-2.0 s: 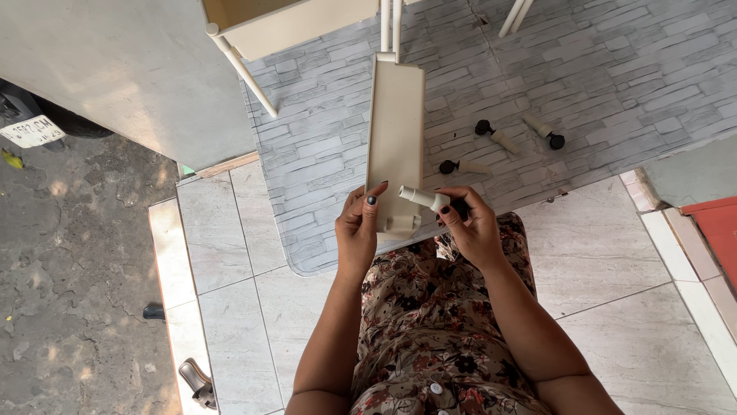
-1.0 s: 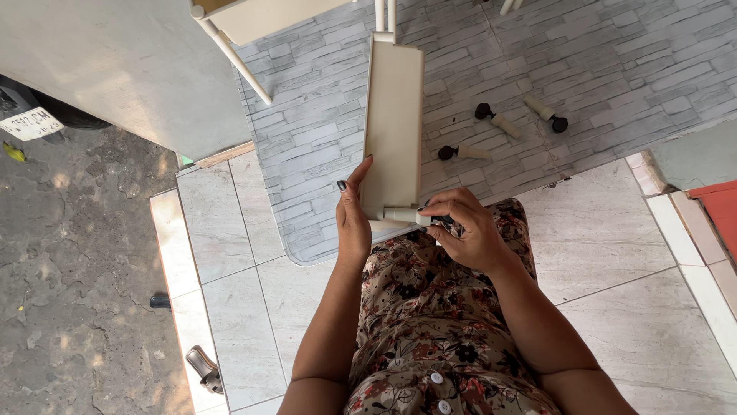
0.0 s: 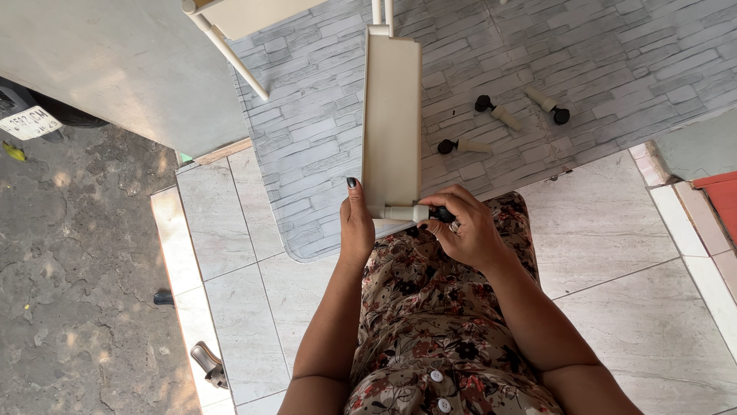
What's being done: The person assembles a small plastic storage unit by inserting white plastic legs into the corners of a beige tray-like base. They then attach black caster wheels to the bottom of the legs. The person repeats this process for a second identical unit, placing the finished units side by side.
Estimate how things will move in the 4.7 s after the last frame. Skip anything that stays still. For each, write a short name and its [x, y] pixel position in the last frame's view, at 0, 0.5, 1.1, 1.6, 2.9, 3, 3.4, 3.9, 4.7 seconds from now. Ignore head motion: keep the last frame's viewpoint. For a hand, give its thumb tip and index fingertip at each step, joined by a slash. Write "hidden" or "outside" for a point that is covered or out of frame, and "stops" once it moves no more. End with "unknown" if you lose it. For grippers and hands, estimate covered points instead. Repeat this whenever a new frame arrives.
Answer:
left hand: [351, 178]/[376, 212] [350, 179]/[371, 194] [354, 178]/[384, 207] [357, 181]/[380, 209] [357, 184]/[385, 199] [358, 182]/[387, 202] [360, 178]/[387, 203] [362, 178]/[388, 202] [363, 178]/[390, 197]

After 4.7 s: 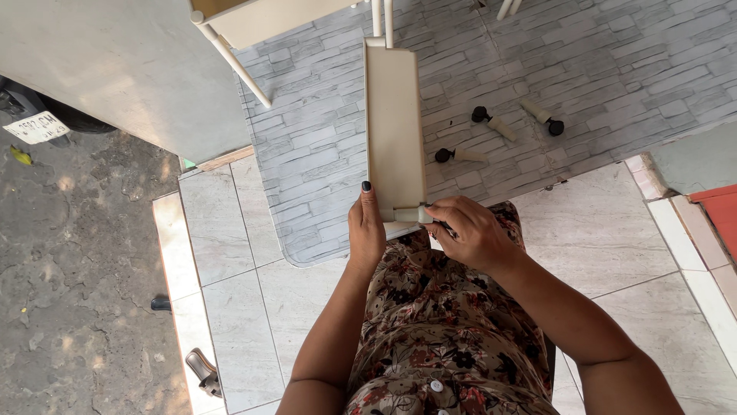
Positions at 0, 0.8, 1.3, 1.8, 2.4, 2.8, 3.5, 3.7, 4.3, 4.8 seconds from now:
left hand: [364, 185]/[391, 205] [365, 184]/[394, 202] [359, 185]/[388, 193] [359, 188]/[386, 208] [355, 189]/[383, 209] [355, 190]/[377, 219] [365, 188]/[391, 205] [365, 187]/[392, 202] [364, 183]/[392, 198] [374, 184]/[397, 181]
right hand: [425, 227]/[430, 211] [433, 221]/[423, 199] [423, 222]/[418, 205] [424, 222]/[423, 211] [420, 229]/[428, 206] [418, 227]/[426, 204] [424, 229]/[434, 209] [424, 226]/[438, 208] [428, 219]/[420, 195] [437, 207]/[429, 198]

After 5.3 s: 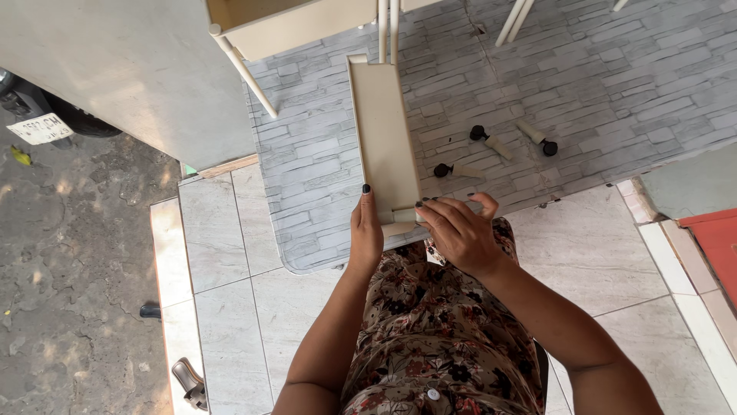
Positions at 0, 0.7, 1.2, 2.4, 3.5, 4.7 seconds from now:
beige plastic tray: [383, 142] [388, 141] [386, 140] [389, 137] [381, 123] [376, 131]
black caster wheel with white stem: [411, 214] [414, 216] [411, 212] [421, 228] [424, 196] [410, 235]
black caster wheel with white stem: [458, 171] [458, 171] [458, 171] [458, 171] [458, 171] [494, 147]
left hand: [366, 188]/[380, 185] [367, 187]/[390, 191] [370, 186]/[392, 188] [380, 204]/[378, 183] [397, 210]/[403, 205] [378, 175]/[372, 146]
right hand: [423, 218]/[421, 209] [424, 221]/[423, 210] [433, 214]/[419, 195] [434, 191]/[434, 164] [426, 199]/[425, 175] [475, 156]/[500, 131]

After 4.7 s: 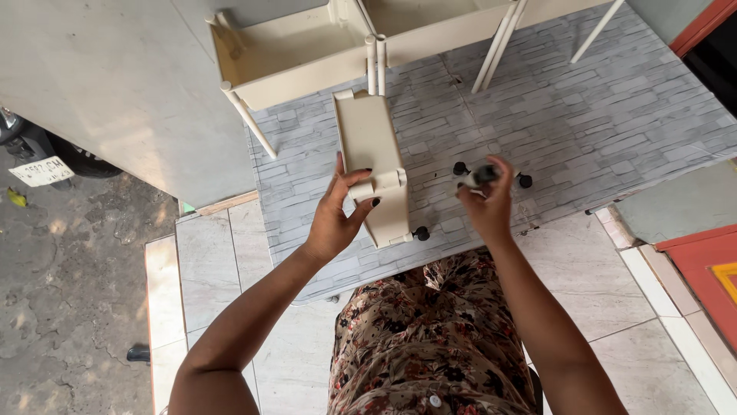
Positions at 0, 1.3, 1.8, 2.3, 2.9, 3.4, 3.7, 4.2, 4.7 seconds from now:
beige plastic tray: [373, 165] [364, 180] [363, 188] [383, 181] [407, 181] [409, 182] [395, 174] stops
black caster wheel with white stem: [478, 178] [402, 211] [410, 208] [421, 217] [432, 221] [431, 221] [424, 208] [418, 211] [419, 203]
left hand: [375, 204]/[369, 178] [384, 229]/[369, 224] [334, 211]/[321, 193] [366, 201]/[379, 196] [382, 196]/[379, 188] [385, 195]/[388, 189] [375, 190]/[391, 188] [374, 191]/[372, 179] [378, 189]/[372, 179]
right hand: [462, 187]/[483, 164] [411, 218]/[413, 198] [410, 215]/[408, 201] [419, 226]/[418, 211] [436, 232]/[440, 214] [430, 235]/[431, 209] [436, 222]/[426, 193] [435, 218]/[425, 200] [438, 209]/[425, 187]

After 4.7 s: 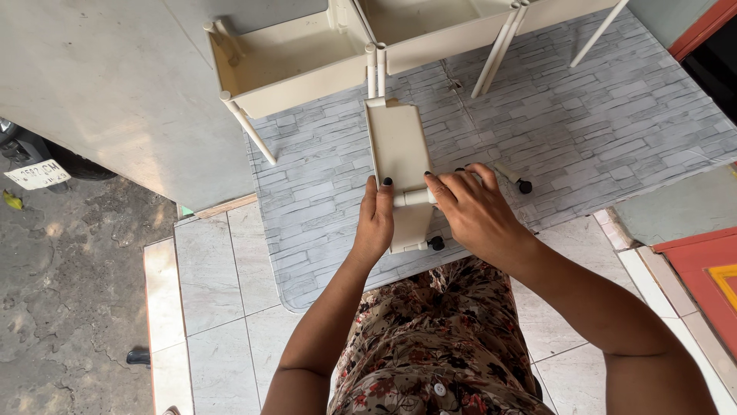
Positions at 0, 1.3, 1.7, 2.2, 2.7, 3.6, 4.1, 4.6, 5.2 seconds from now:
beige plastic tray: [400, 168] [401, 164] [404, 164] [422, 146] [420, 164] [413, 163] [413, 162] [411, 164] [411, 157]
black caster wheel with white stem: [428, 244] [428, 244] [428, 244] [448, 191] [461, 155] [446, 129] [437, 126] stops
black caster wheel with white stem: [425, 196] [441, 182] [451, 182] [456, 198] [448, 231] [444, 230] stops
black caster wheel with white stem: [465, 174] [465, 174] [465, 174] [465, 174] [465, 174] [465, 174] [465, 174] [479, 172] [513, 181]
left hand: [386, 182]/[378, 175] [390, 183]/[377, 174] [393, 180]/[379, 172] [406, 195]/[412, 195] [404, 234]/[405, 227] [406, 241]/[408, 235] [414, 247]/[392, 211] [409, 239]/[378, 201] [398, 220]/[398, 227]
right hand: [444, 202]/[431, 181] [437, 201]/[434, 185] [440, 201]/[437, 184] [440, 221]/[439, 201] [436, 250]/[437, 238] [438, 245]/[439, 237] [447, 231]/[451, 221] [478, 203]/[486, 195] [505, 200]/[501, 198]

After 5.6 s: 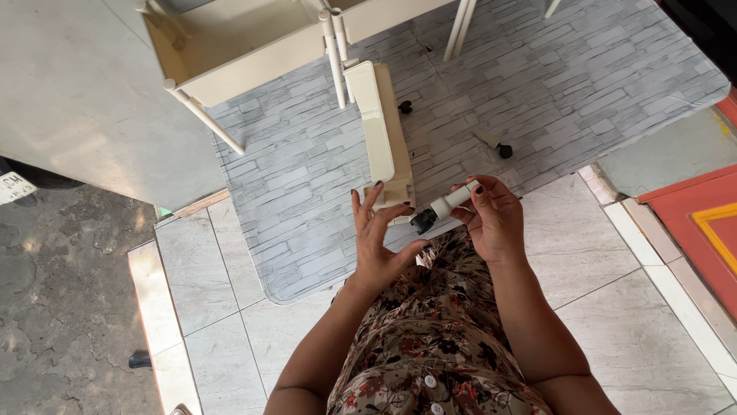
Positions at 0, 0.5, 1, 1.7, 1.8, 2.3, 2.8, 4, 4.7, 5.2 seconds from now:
black caster wheel with white stem: [443, 205] [411, 212] [403, 216] [401, 232] [404, 227] [412, 192] [402, 183] [408, 191] [411, 198] [416, 199]
left hand: [429, 241]/[410, 212] [413, 224]/[411, 212] [401, 219]/[397, 211] [389, 221]/[388, 227] [379, 213]/[382, 217] [394, 210]/[358, 174] [390, 206]/[364, 171] [399, 227]/[378, 195] [400, 226]/[382, 192] [399, 225]/[383, 192]
right hand: [480, 188]/[470, 182] [435, 218]/[430, 194] [424, 229]/[424, 206] [421, 248]/[413, 224] [422, 243]/[416, 221] [426, 203]/[421, 188] [414, 197]/[408, 183] [429, 222]/[429, 200] stops

